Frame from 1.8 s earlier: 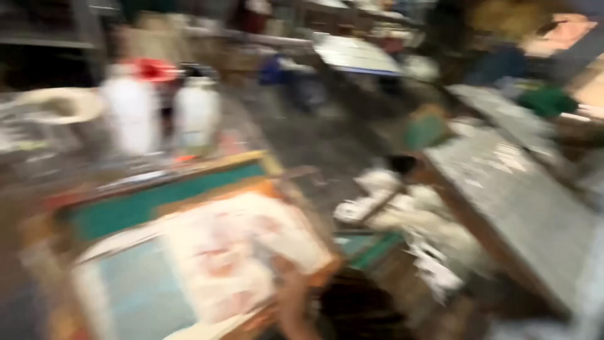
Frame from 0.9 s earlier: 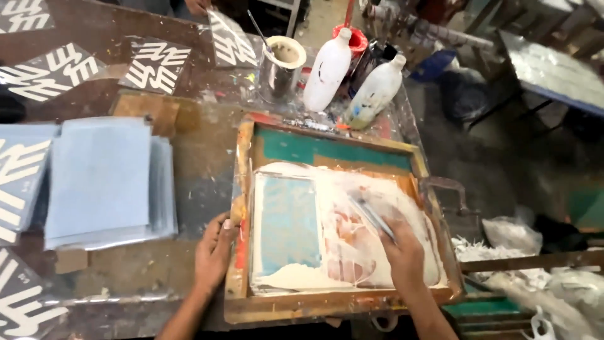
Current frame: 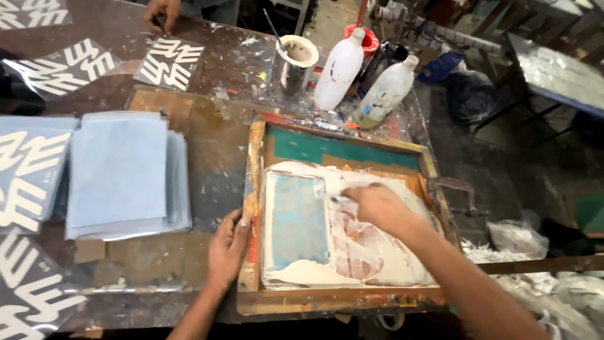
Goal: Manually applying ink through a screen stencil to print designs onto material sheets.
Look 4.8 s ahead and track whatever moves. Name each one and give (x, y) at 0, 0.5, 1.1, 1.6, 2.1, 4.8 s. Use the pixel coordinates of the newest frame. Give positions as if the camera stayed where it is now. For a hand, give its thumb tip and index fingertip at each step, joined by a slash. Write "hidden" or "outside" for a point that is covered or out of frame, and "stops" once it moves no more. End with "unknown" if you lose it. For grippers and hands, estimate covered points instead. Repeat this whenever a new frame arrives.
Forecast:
small metal squeegee: (340, 197) (361, 220) (292, 187) (292, 231) (338, 257) hidden
left hand: (245, 222)/(243, 211) (246, 224)/(244, 213) (248, 225)/(246, 215) (249, 227)/(245, 215) (250, 223)/(244, 212) (271, 257)/(275, 227)
right hand: (357, 209)/(346, 194) (368, 236)/(369, 226) (304, 201)/(304, 191) (321, 238)/(294, 224) (363, 270)/(336, 268) unknown

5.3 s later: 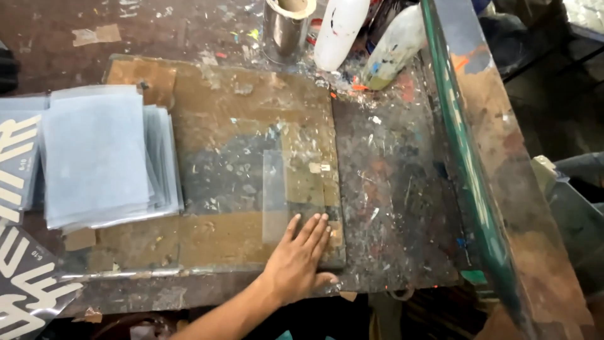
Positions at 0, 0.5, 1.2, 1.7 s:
small metal squeegee: hidden hidden (404, 256) (281, 167)
left hand: (335, 273)/(326, 221) (314, 242)/(302, 184) (256, 229)/(226, 205) (270, 187)/(267, 166)

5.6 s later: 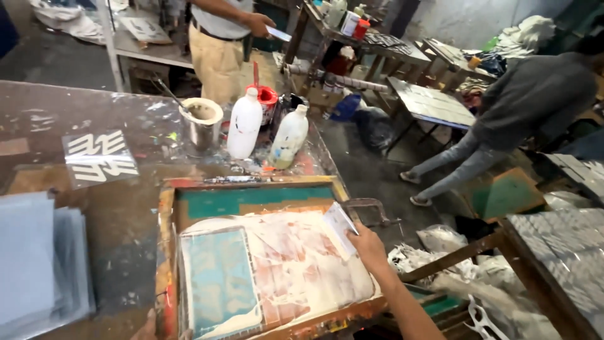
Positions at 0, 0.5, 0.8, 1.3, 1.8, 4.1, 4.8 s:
small metal squeegee: (341, 227) (336, 268) (325, 274) (324, 266) (324, 269) (337, 292) (360, 266)
metal ink can with spatula: (201, 123) (201, 123) hidden hidden hidden (203, 113) (265, 169)
right hand: (347, 233)/(350, 231) (343, 285)/(350, 273) (329, 290)/(336, 276) (325, 287)/(331, 274) (326, 290)/(331, 276) (350, 315)/(347, 308) (360, 285)/(371, 276)

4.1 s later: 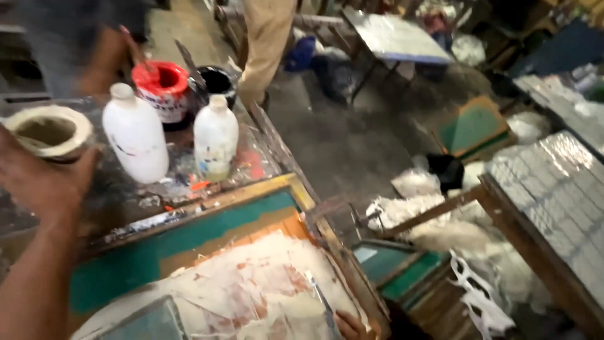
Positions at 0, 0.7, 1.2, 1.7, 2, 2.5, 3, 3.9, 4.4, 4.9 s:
small metal squeegee: (324, 304) (340, 301) (320, 328) (325, 330) (327, 336) outside (326, 338) outside outside outside
metal ink can with spatula: (49, 151) (105, 269) (190, 266) (215, 266) (222, 267) (223, 261) (218, 256) (44, 225) (38, 176) (64, 177)
left hand: (93, 162)/(7, 140) (148, 334)/(193, 305) outside outside outside outside (280, 327)/(350, 317) (76, 224)/outside (76, 173)/outside (198, 206)/(148, 171)
right hand: (343, 327)/(338, 320) (344, 326)/(357, 309) outside/(328, 329) outside/(324, 313) outside/(329, 316) outside/(334, 319) outside/(331, 331) outside outside/(314, 319) unknown

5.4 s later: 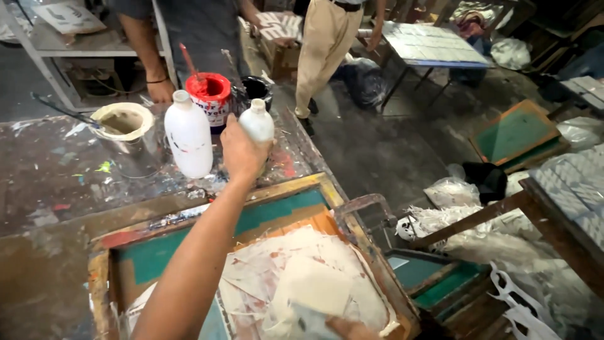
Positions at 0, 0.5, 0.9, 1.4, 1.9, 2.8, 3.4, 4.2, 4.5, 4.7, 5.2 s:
small metal squeegee: (316, 322) (368, 290) (362, 284) (362, 280) (362, 282) (375, 304) (368, 287) (363, 275) (363, 277) (363, 279) (369, 288)
white plastic bottle: (189, 136) (189, 136) (189, 136) (189, 136) (189, 136) (189, 136) (230, 190) (261, 256) (254, 271) (264, 255) (199, 136)
paint-stained bottle of yellowish liquid: (255, 132) (266, 179) (230, 229) (249, 259) (256, 268) (258, 133) stops
left hand: (271, 141)/(230, 114) (281, 207)/(289, 171) (264, 267)/(286, 253) (291, 302)/(306, 290) (285, 298)/(304, 260) (250, 141)/(195, 119) (240, 225)/(242, 174) (292, 298)/(311, 274) (274, 303)/(299, 269) (263, 282)/(260, 225) (220, 148)/(176, 123)
right hand: (354, 316)/(349, 297) (368, 313)/(378, 296) (366, 308)/(374, 290) (365, 306)/(375, 286) (365, 308)/(374, 291) (360, 307)/(366, 299) (369, 314)/(380, 297) (366, 301)/(375, 286) (368, 305)/(377, 288) (367, 306)/(373, 289) (370, 316)/(376, 298)

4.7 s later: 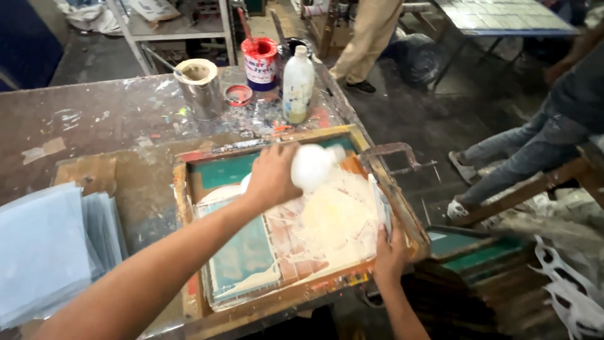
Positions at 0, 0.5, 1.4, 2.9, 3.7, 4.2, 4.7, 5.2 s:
small metal squeegee: (380, 206) (385, 215) (367, 215) (334, 220) (310, 176) (304, 172) (347, 214) (322, 241)
white plastic bottle: (297, 170) (250, 81) (242, 90) stops
left hand: (296, 188)/(295, 143) (266, 94)/(233, 70) (215, 299)/(181, 283) (183, 270)/(177, 260) stops
right hand: (381, 227)/(389, 216) (384, 236)/(391, 224) (367, 228)/(371, 220) (337, 236)/(341, 218) (311, 190)/(319, 187) (310, 183)/(317, 186) (358, 225)/(346, 208) (348, 250)/(332, 235)

